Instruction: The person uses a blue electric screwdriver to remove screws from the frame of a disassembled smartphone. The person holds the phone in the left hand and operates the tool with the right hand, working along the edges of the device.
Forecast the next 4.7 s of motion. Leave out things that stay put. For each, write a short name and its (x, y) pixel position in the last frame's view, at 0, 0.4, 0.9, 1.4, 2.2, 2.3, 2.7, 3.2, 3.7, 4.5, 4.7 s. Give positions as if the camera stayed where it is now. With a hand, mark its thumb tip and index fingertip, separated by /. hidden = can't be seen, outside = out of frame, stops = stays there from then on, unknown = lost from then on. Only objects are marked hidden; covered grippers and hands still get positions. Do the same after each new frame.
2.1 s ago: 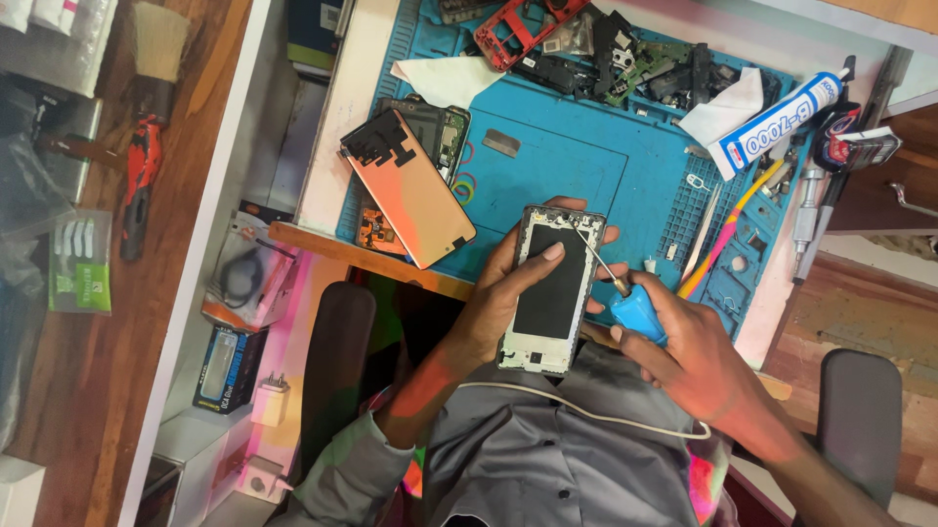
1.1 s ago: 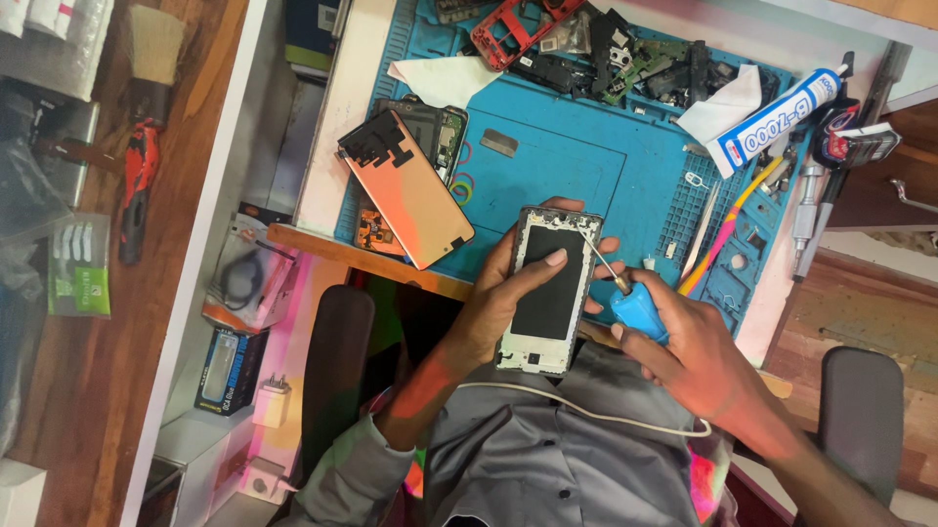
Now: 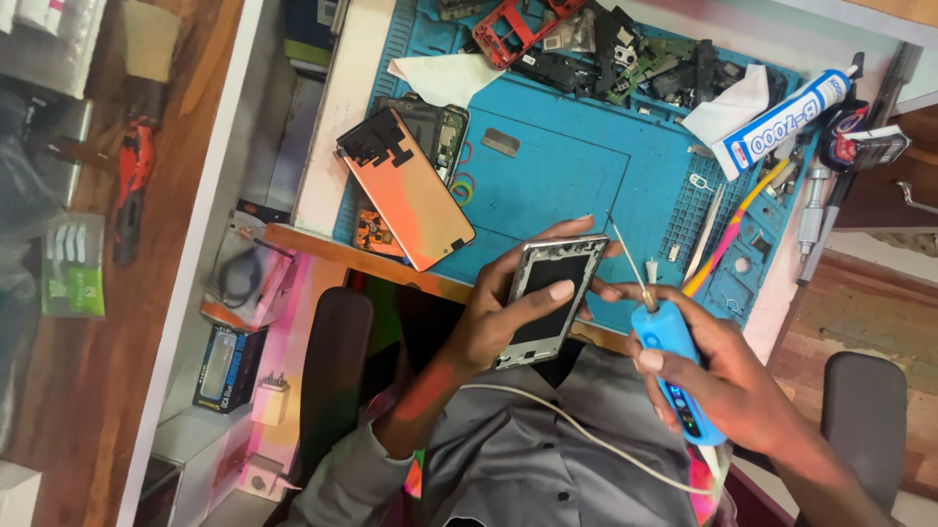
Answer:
blue corded electric screwdriver: (671, 356) (672, 367) (662, 346) (659, 337) (652, 330) (652, 330) (644, 332) stops
left hand: (567, 285)/(586, 220) (566, 293)/(586, 226) (549, 265)/(575, 209) stops
right hand: (643, 356)/(611, 300) (641, 369)/(612, 311) (627, 352)/(613, 302) (626, 346)/(620, 300) (629, 350)/(622, 296) (627, 350)/(621, 296) (628, 355)/(610, 296) (610, 352)/(612, 298) (613, 346)/(613, 304) stops

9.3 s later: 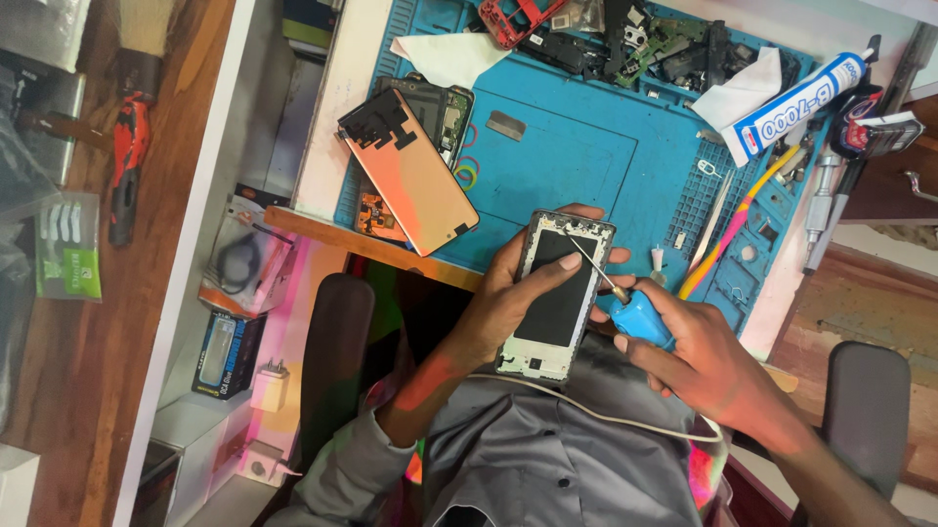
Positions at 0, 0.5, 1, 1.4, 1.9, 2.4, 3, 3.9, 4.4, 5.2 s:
disassembled smartphone frame: (555, 296) (554, 295) (556, 295) (555, 294) (556, 295) (556, 294) (556, 294) (556, 296) (555, 298) (536, 306)
left hand: (572, 257)/(595, 213) (572, 254)/(592, 210) (573, 255)/(593, 211) (573, 253)/(593, 208) (574, 254)/(594, 210) (572, 255)/(594, 211) (572, 253)/(592, 208) (575, 257)/(597, 213) (576, 258)/(598, 214) (570, 278)/(600, 243)

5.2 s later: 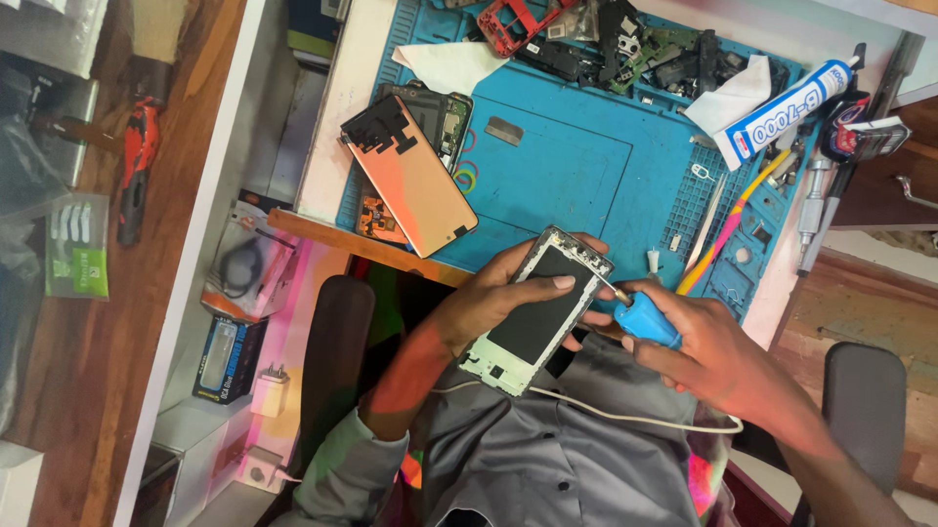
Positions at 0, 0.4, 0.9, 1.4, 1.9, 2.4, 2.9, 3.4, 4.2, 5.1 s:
disassembled smartphone frame: (536, 310) (538, 310) (540, 309) (542, 309) (561, 289) (571, 272) (567, 272) (575, 260) (549, 274) (576, 281)
blue corded electric screwdriver: (648, 321) (649, 321) (649, 322) (651, 319) (655, 343) (641, 347) (643, 347) (657, 338) (697, 372) (670, 377)
left hand: (570, 283)/(600, 248) (571, 282)/(602, 247) (571, 278)/(601, 243) (577, 280)/(602, 237) (592, 275)/(619, 267) (591, 271)/(614, 286) (581, 263)/(609, 277) (588, 249)/(617, 263) (601, 269)/(615, 259) (632, 283)/(651, 281)
right hand: (627, 346)/(609, 285) (624, 347)/(614, 296) (622, 344)/(617, 298) (630, 341)/(611, 289) (628, 345)/(614, 316) (609, 349)/(631, 298) (614, 351)/(648, 296) (624, 341)/(660, 292) (682, 371)/(634, 324) (644, 387)/(624, 343)

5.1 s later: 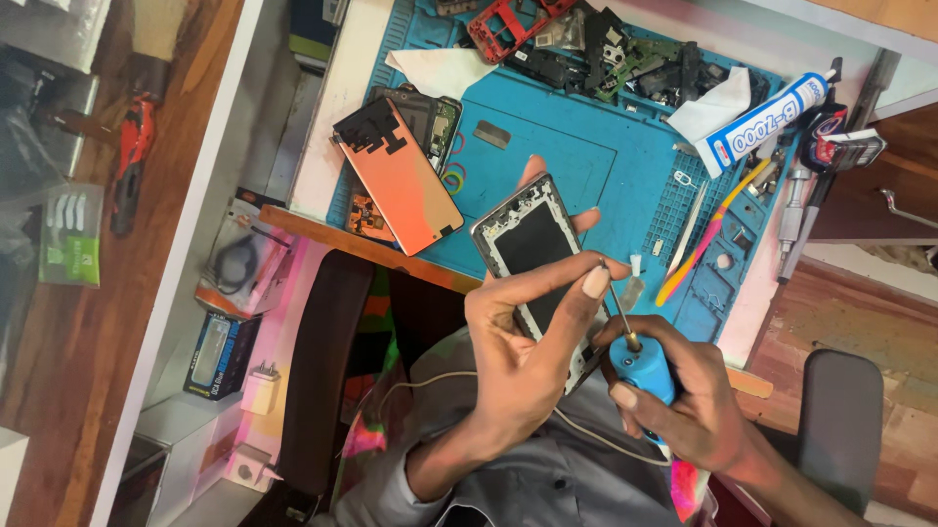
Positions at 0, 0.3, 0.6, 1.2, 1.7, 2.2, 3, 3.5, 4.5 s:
disassembled smartphone frame: (542, 275) (538, 269) (479, 241) (568, 286) (562, 280) (557, 269) (558, 259) (530, 247) (552, 284)
blue corded electric screwdriver: (645, 375) (645, 378) (641, 389) (688, 412) (660, 409) (664, 396) (701, 404) (677, 402) (672, 331)
left hand: (595, 277)/(614, 275) (587, 279)/(603, 272) (541, 231)/(556, 225) (624, 279)/(639, 276) (616, 275)/(630, 265) (596, 241)/(614, 234) (620, 268)/(629, 263) (586, 256)/(596, 235) (564, 310)/(572, 314)
right hand: (618, 385)/(602, 341) (620, 388)/(601, 345) (622, 400)/(595, 359) (722, 387)/(660, 406) (682, 405)/(622, 400) (678, 387)/(623, 385) (724, 373)/(675, 404) (695, 371)/(641, 395) (641, 338)/(632, 293)

